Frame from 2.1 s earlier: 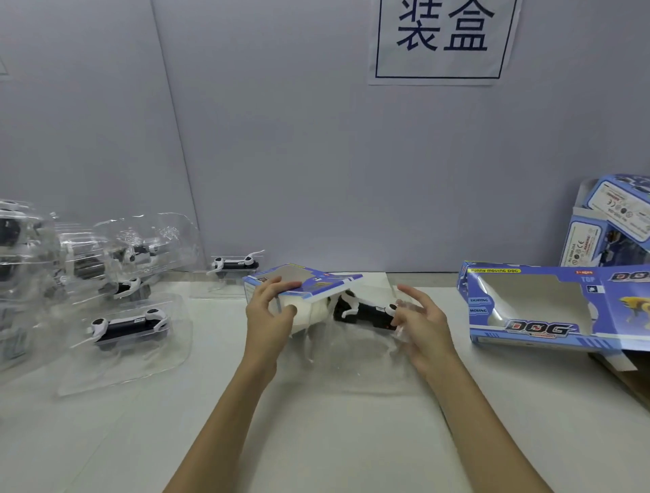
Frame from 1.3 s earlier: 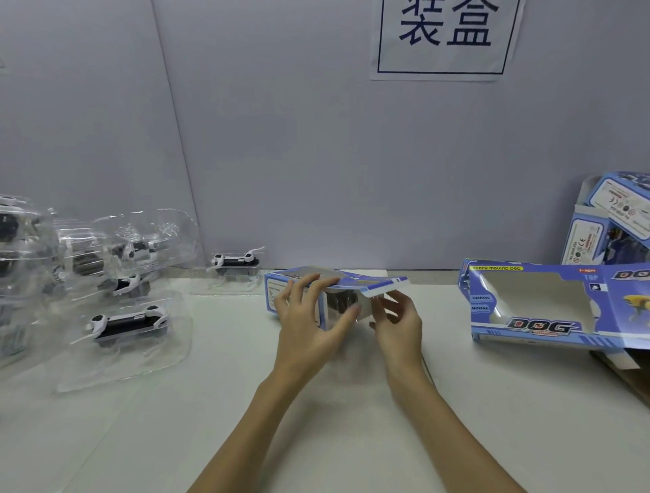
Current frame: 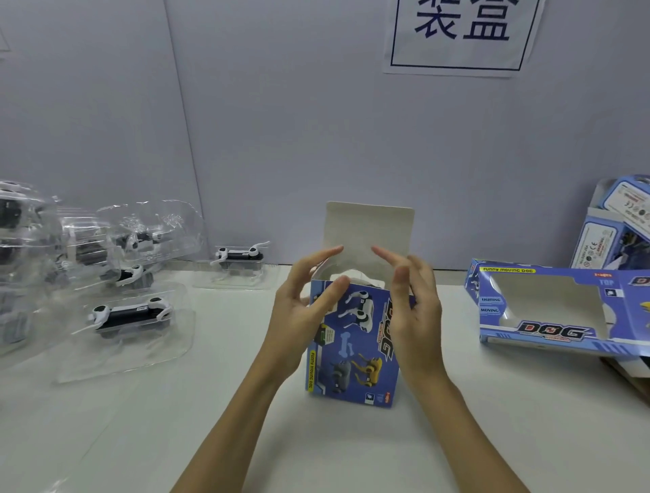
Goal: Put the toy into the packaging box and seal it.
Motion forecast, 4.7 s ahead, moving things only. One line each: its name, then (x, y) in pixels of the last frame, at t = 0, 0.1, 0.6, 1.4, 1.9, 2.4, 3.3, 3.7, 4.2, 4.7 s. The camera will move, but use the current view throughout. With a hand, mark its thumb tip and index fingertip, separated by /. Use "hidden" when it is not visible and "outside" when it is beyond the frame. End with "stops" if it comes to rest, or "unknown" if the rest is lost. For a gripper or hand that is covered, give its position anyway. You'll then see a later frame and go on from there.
blue DOG toy box: (353, 341) (352, 339) (353, 335) (323, 297) (311, 299) (312, 300) (318, 295) (320, 287) (322, 288) (326, 292)
left hand: (340, 273)/(335, 248) (333, 269)/(337, 261) (337, 266)/(329, 244) (377, 327)/(317, 231) (353, 339)/(334, 245) (354, 335)/(335, 245) (357, 321)/(326, 240) (359, 313)/(311, 238) (365, 310)/(316, 237) (376, 320)/(338, 244)
right hand: (402, 264)/(374, 253) (403, 261)/(365, 260) (404, 280)/(387, 272) (373, 275)/(373, 258) (359, 292)/(367, 256) (364, 292)/(370, 256) (340, 307)/(364, 263) (350, 298)/(369, 258) (347, 297)/(363, 258) (357, 289)/(367, 251)

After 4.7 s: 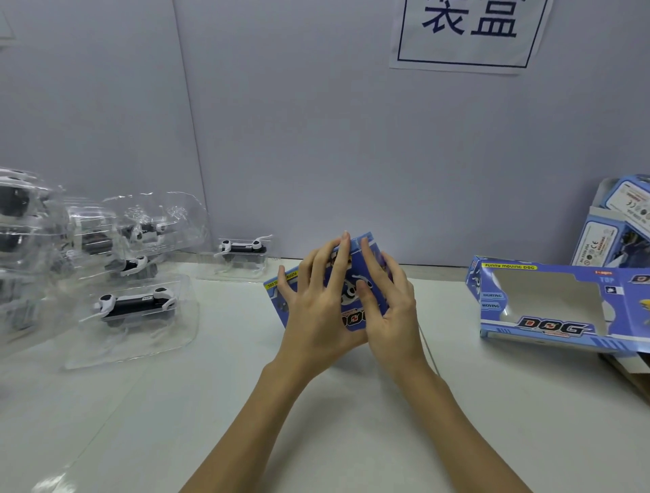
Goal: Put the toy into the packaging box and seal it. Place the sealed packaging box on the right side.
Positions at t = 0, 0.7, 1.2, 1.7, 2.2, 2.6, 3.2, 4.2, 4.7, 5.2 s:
blue DOG toy box: (330, 285) (347, 282) (332, 284) (336, 295) (328, 283) (337, 278) (356, 263) hidden hidden hidden
robot dog toy in clear tray: hidden hidden hidden (336, 273) (329, 285) (338, 273) (357, 254) hidden hidden hidden
blue DOG toy box: (559, 307) (559, 307) (559, 307) (559, 307) (559, 307) (559, 307) (559, 307) (486, 298) (321, 260) (314, 266)
left hand: (379, 313)/(344, 238) (370, 317)/(330, 239) (275, 258)/(301, 257) (294, 275)/(286, 265) (297, 264)/(304, 270) (296, 261)/(299, 265) (264, 259)/(277, 259) (288, 271)/(315, 291) (310, 283)/(288, 268) (305, 294)/(280, 267)
right hand: (361, 282)/(371, 245) (362, 283)/(391, 254) (369, 293)/(369, 286) (397, 268)/(377, 272) (371, 284)/(387, 252) (379, 275)/(374, 286) (407, 266)/(391, 289) (462, 308)/(500, 280) (404, 307)/(413, 287) (370, 291)/(371, 287)

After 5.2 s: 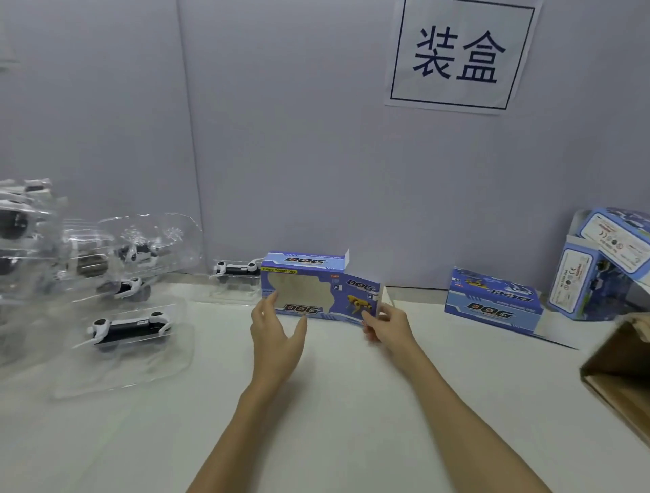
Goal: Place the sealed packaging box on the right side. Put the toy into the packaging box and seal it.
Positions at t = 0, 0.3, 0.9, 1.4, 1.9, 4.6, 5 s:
blue DOG toy box: (310, 290) (320, 307) (352, 307) (352, 336) (355, 358) hidden (252, 311)
robot dog toy in clear tray: (129, 333) (129, 333) (129, 333) (129, 333) (129, 333) (240, 247) (361, 321)
left hand: (302, 319)/(277, 291) (337, 333)/(312, 275) (352, 319)/(344, 289) (334, 292)/(310, 261) (329, 282)/(327, 296) unknown
right hand: (364, 315)/(365, 311) (402, 323)/(394, 308) (344, 308)/(382, 279) (372, 295)/(393, 258) (383, 286)/(374, 289) (282, 249)/(285, 216) (394, 337)/(386, 300)

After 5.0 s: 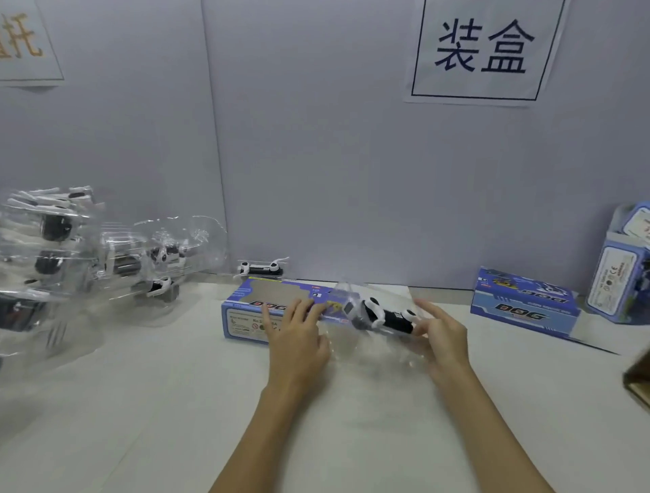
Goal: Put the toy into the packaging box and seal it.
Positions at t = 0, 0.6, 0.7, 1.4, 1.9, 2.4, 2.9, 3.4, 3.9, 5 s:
blue DOG toy box: (276, 310) (279, 311) (290, 315) (323, 326) (327, 326) (322, 328) (331, 326) (307, 305) (373, 351) (374, 352)
robot dog toy in clear tray: (384, 321) (396, 351) (393, 344) (419, 344) (422, 343) (403, 361) (335, 314) (338, 286) (381, 296) hidden
left hand: (319, 334)/(325, 305) (307, 311)/(320, 294) (325, 320)/(334, 307) (358, 346)/(368, 330) (372, 354)/(379, 324) (374, 355)/(375, 328) (382, 392)/(385, 317) (343, 309)/(311, 267) (357, 295)/(354, 264) (337, 285)/(355, 287)
right hand: (418, 338)/(410, 301) (426, 353)/(410, 312) (424, 349)/(410, 309) (436, 336)/(451, 310) (435, 334)/(447, 309) (420, 332)/(429, 314) (430, 308)/(385, 310) (430, 286)/(416, 278) (405, 282)/(392, 263) (399, 285)/(393, 284)

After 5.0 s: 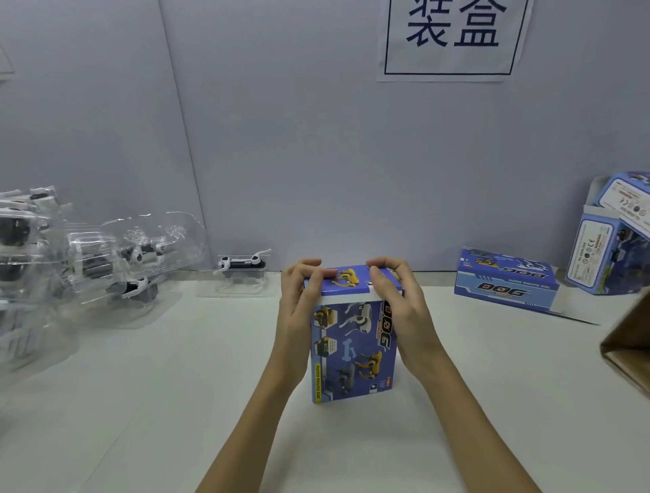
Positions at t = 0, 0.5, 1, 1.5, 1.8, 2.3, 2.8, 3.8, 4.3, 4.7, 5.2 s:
blue DOG toy box: (352, 337) (327, 312) (320, 296) (316, 308) (318, 309) (316, 310) (308, 307) (299, 304) (294, 300) (291, 302) (283, 301)
left hand: (311, 272)/(331, 273) (309, 270)/(305, 261) (362, 297)/(327, 244) (371, 342)/(340, 264) (374, 348)/(347, 267) (372, 343)/(345, 264) (363, 334)/(335, 262) (356, 319)/(342, 271) (354, 318)/(334, 272) (358, 318)/(334, 273) (344, 309)/(316, 269)
right hand: (374, 269)/(369, 267) (358, 272)/(363, 265) (366, 273)/(363, 248) (363, 282)/(361, 254) (374, 279)/(370, 255) (370, 278)/(367, 255) (354, 281)/(354, 246) (358, 288)/(352, 262) (350, 291)/(347, 260) (348, 286)/(342, 264) (318, 303)/(331, 259)

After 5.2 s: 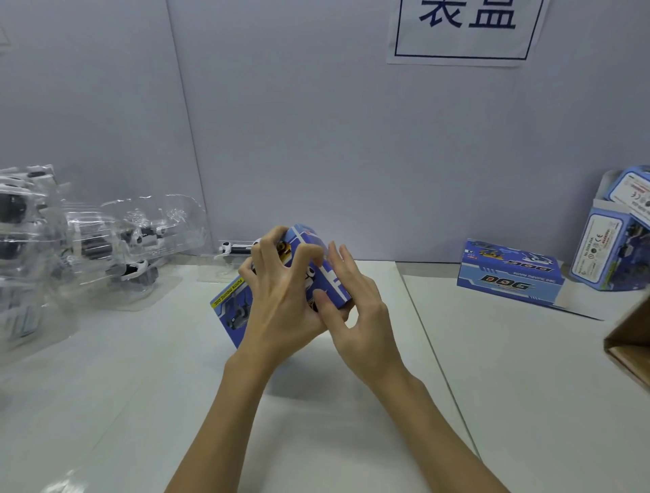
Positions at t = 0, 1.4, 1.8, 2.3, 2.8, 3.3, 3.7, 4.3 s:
blue DOG toy box: (284, 287) (303, 288) (331, 275) (345, 290) (337, 293) (341, 322) (618, 196) hidden
robot dog toy in clear tray: hidden hidden hidden (344, 269) (342, 285) (342, 315) (615, 184) hidden
left hand: (347, 296)/(319, 255) (360, 304)/(310, 239) (287, 267)/(297, 293) (288, 276)/(287, 250) (296, 267)/(313, 265) (298, 274)/(318, 278) (246, 279)/(273, 285) (299, 295)/(311, 315)
right hand: (320, 290)/(335, 244) (339, 287)/(351, 253) (370, 281)/(375, 265) (400, 257)/(384, 272) (391, 263)/(374, 260) (397, 298)/(395, 326) (583, 231)/(586, 256) (507, 270)/(550, 258)

